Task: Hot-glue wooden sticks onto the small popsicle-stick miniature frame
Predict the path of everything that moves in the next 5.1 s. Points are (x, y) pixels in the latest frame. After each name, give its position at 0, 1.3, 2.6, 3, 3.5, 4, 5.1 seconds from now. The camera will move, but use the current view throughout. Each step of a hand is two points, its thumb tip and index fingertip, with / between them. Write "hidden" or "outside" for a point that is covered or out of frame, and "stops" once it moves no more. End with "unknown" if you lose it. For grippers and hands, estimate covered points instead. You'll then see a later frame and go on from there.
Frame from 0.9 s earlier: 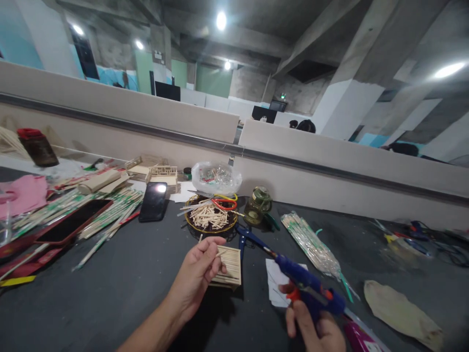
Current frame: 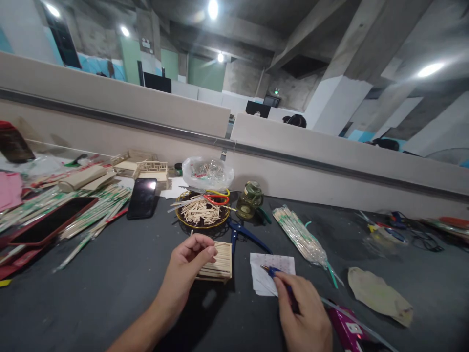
short wooden stick: (215, 246) (188, 228) (195, 236) stops
left hand: (217, 248)/(214, 247) (191, 226)/(190, 222) (194, 238)/(197, 239) stops
right hand: (278, 284)/(275, 279) (241, 235)/(236, 236) (240, 237)/(235, 238) unknown

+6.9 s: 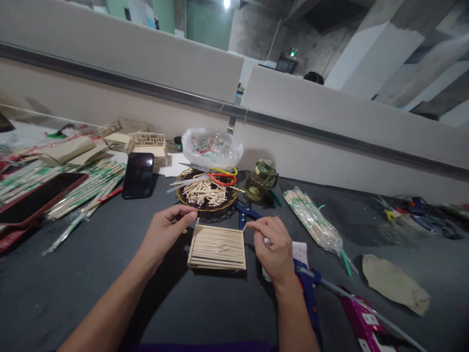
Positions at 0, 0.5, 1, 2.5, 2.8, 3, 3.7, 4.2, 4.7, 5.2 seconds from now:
miniature wooden stick frame: (217, 247) (217, 247) (217, 247) (217, 247) (217, 247) (217, 247) (217, 247) (217, 248) (218, 264) (219, 275)
short wooden stick: (197, 221) (197, 221) (198, 221) (197, 222) (197, 222) (197, 222) (197, 222) (197, 222) (191, 253) hidden
left hand: (199, 214)/(197, 213) (200, 214)/(199, 214) (200, 215)/(199, 214) (196, 212)/(195, 214) (196, 214)/(195, 214) (197, 215)/(196, 214) (195, 223)/(198, 218) (193, 239)/(204, 231) (204, 243)/(211, 237) (216, 248)/(219, 249)
right hand: (260, 230)/(246, 227) (260, 230)/(246, 227) (260, 230)/(246, 227) (263, 229)/(249, 225) (261, 230)/(246, 227) (261, 230)/(247, 226) (263, 228)/(250, 224) (245, 256)/(249, 249) (250, 244)/(243, 240) (244, 230)/(234, 226)

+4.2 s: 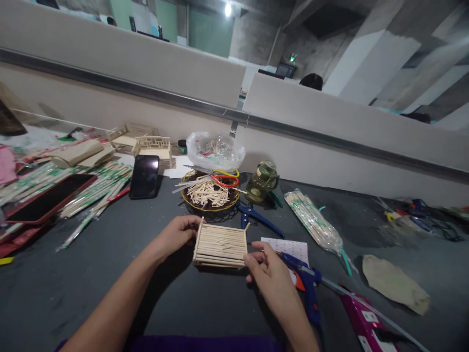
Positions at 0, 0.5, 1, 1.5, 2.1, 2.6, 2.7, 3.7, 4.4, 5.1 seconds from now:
miniature wooden stick frame: (221, 245) (222, 261) (223, 271) stops
short wooden stick: (202, 221) (196, 250) hidden hidden hidden hidden hidden hidden hidden hidden
left hand: (198, 237)/(208, 230) (209, 240)/(215, 236) (220, 245)/(223, 247) (219, 241)/(222, 247) (218, 241)/(218, 245) (216, 223)/(219, 220) (217, 223)/(221, 221) (221, 223)/(225, 225) (219, 221)/(223, 222) (218, 222)/(221, 220)
right hand: (248, 254)/(251, 247) (252, 242)/(246, 238) (247, 229)/(237, 225) (240, 232)/(222, 220) stops

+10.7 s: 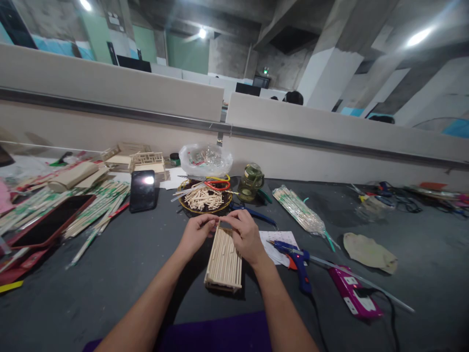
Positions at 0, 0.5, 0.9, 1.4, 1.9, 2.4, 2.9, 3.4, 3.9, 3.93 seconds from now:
miniature wooden stick frame: (224, 260) (224, 260) (224, 260) (224, 260) (226, 253) (222, 241) (217, 238) stops
left hand: (218, 221)/(220, 221) (218, 222)/(220, 221) (218, 222)/(220, 221) (212, 230)/(213, 226) (198, 280)/(217, 234) (208, 242)/(212, 232) (188, 220)/(193, 215) (188, 217)/(196, 212) (190, 210)/(193, 211) (191, 210)/(193, 212)
right hand: (234, 227)/(219, 219) (234, 228)/(219, 218) (233, 227)/(219, 219) (237, 223)/(229, 221) (240, 226)/(233, 224) (241, 231)/(237, 224) (254, 220)/(245, 213) stops

